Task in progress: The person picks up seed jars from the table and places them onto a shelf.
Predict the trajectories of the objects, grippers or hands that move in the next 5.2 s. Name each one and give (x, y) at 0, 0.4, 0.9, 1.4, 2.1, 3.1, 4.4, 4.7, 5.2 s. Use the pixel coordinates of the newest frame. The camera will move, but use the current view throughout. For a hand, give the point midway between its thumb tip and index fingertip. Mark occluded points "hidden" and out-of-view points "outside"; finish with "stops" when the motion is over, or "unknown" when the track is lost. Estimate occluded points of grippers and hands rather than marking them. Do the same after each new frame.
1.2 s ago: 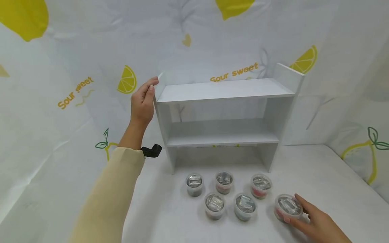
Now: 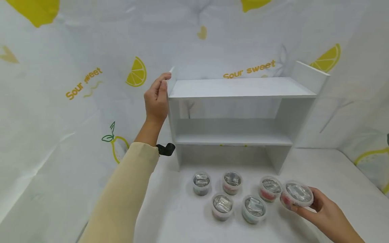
seed jar with red label: (297, 195) (254, 155) (201, 129) (193, 129) stops
seed jar with teal label: (253, 209) (253, 209) (253, 209) (253, 209) (253, 209) (254, 208) (247, 158) (234, 142) (220, 131)
right hand: (301, 198) (259, 159) (205, 132) (199, 131) (233, 158) (259, 206) (253, 158) (239, 138) (225, 125)

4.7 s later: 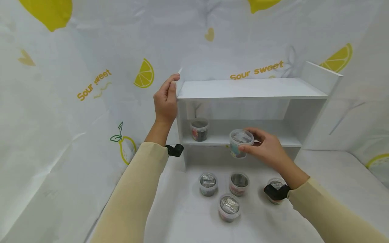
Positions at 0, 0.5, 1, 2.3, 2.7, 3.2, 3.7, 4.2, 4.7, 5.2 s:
seed jar with teal label: (241, 143) (227, 132) (226, 130) stops
right hand: (246, 140) (232, 126) (231, 124) (252, 139) (248, 163) (245, 173) (241, 179) (241, 179) (241, 180) (242, 176)

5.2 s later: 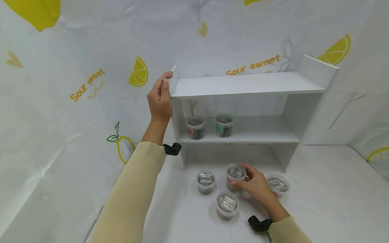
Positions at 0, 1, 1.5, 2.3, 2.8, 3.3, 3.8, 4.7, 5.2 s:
seed jar with pink-red label: (236, 176) (264, 135) (265, 128) stops
seed jar with bright red label: (277, 186) (277, 186) (277, 186) (277, 186) (277, 186) (277, 186) (277, 188) (276, 185) (280, 176)
right hand: (240, 173) (269, 130) (271, 121) (281, 127) (287, 156) (281, 175) (283, 185) (281, 180) (285, 169)

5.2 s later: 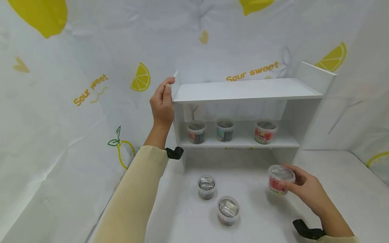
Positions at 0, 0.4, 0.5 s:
seed jar with bright red label: (281, 180) (278, 146) (277, 134)
right hand: (285, 173) (286, 139) (285, 127)

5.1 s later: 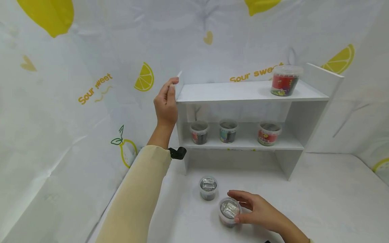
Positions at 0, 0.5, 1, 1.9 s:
seed jar with red and black label: (230, 212) (230, 211) (230, 211) (245, 162)
right hand: (236, 206) (233, 210) (233, 211) (248, 158)

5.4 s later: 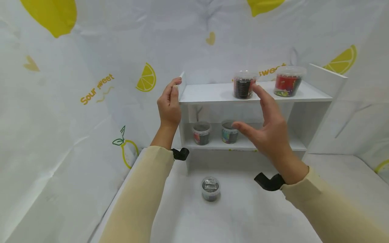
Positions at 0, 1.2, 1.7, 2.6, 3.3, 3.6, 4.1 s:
seed jar with teal and black label: (210, 188) (210, 188) (211, 188) (216, 150) (199, 84) stops
right hand: (248, 105) (216, 184) (216, 187) (221, 146) (203, 75) (204, 76) (204, 80)

